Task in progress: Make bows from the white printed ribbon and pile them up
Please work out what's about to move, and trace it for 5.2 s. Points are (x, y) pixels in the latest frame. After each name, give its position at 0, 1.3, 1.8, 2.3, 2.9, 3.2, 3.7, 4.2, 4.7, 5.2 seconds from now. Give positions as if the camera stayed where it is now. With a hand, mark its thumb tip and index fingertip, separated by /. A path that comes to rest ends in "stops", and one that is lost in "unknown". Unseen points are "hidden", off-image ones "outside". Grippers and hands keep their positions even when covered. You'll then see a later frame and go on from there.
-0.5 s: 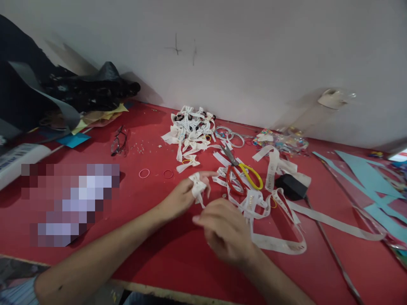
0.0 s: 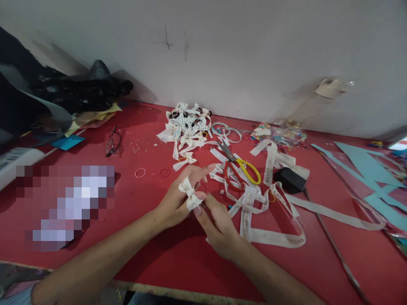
white printed ribbon bow: (190, 194) (195, 186) (202, 184) (205, 184) (218, 174) (213, 191) (208, 186) (205, 180) (203, 178) (205, 185)
left hand: (203, 196)/(214, 166) (206, 182)/(213, 169) (207, 183)/(216, 174) unknown
right hand: (193, 207)/(191, 208) (205, 194)/(205, 203) (212, 191)/(211, 196) (214, 191)/(211, 197) (224, 182)/(226, 185) (220, 194)/(223, 199) (214, 189)/(213, 185) (208, 183)/(205, 184) (208, 187)/(204, 182) (214, 181)/(211, 187)

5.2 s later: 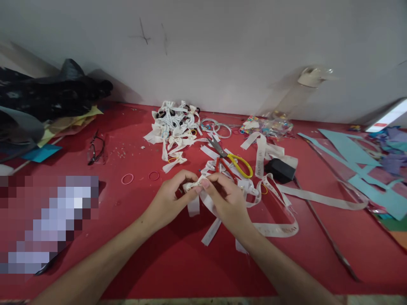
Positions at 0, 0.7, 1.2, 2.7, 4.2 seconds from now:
left hand: (200, 186)/(199, 185) (199, 184)/(194, 188) (199, 185)/(195, 183) (192, 184)/(196, 181) (192, 181)/(189, 173)
right hand: (204, 181)/(202, 187) (206, 175)/(205, 188) (202, 180)/(202, 187) (199, 186)/(196, 181) (202, 182)/(200, 180)

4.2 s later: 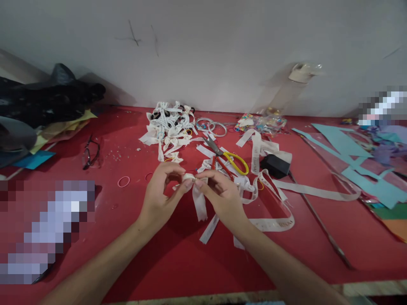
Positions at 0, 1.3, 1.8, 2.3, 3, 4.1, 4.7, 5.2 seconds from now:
white printed ribbon bow: (193, 181) (196, 184) (200, 186) (194, 179) (193, 185) (187, 187) (191, 180) (194, 188)
left hand: (187, 181)/(184, 173) (196, 187)/(192, 201) (196, 186)/(194, 201) (189, 178)/(187, 194) (190, 180)/(192, 180) (187, 176)/(185, 185) (189, 182)/(187, 182) (195, 184)/(191, 187)
right hand: (197, 181)/(195, 179) (197, 179)/(199, 185) (204, 176)/(200, 175) (204, 174)/(202, 175) (195, 183)/(190, 184) (190, 187)/(191, 189) (194, 184)/(192, 191) (198, 179)/(196, 183)

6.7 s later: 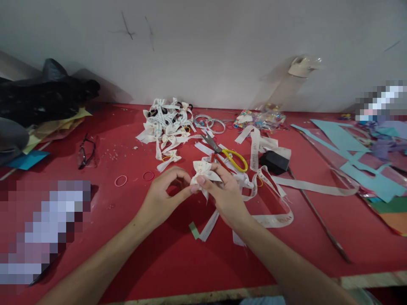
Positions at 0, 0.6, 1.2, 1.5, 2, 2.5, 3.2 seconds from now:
white printed ribbon bow: (202, 176) (192, 169) (191, 168) (192, 169) (190, 167) (193, 167) (190, 170)
left hand: (196, 184)/(192, 185) (189, 175)/(186, 180) (187, 174)/(186, 179) (188, 175)/(186, 181) (189, 175)/(187, 179) (186, 176)/(187, 182) (182, 171)/(181, 183)
right hand: (198, 178)/(202, 171) (205, 175)/(207, 169) (204, 177)/(196, 176) (205, 179)/(196, 181) (196, 177)/(194, 175) (194, 179)/(195, 179) (192, 182)/(194, 182)

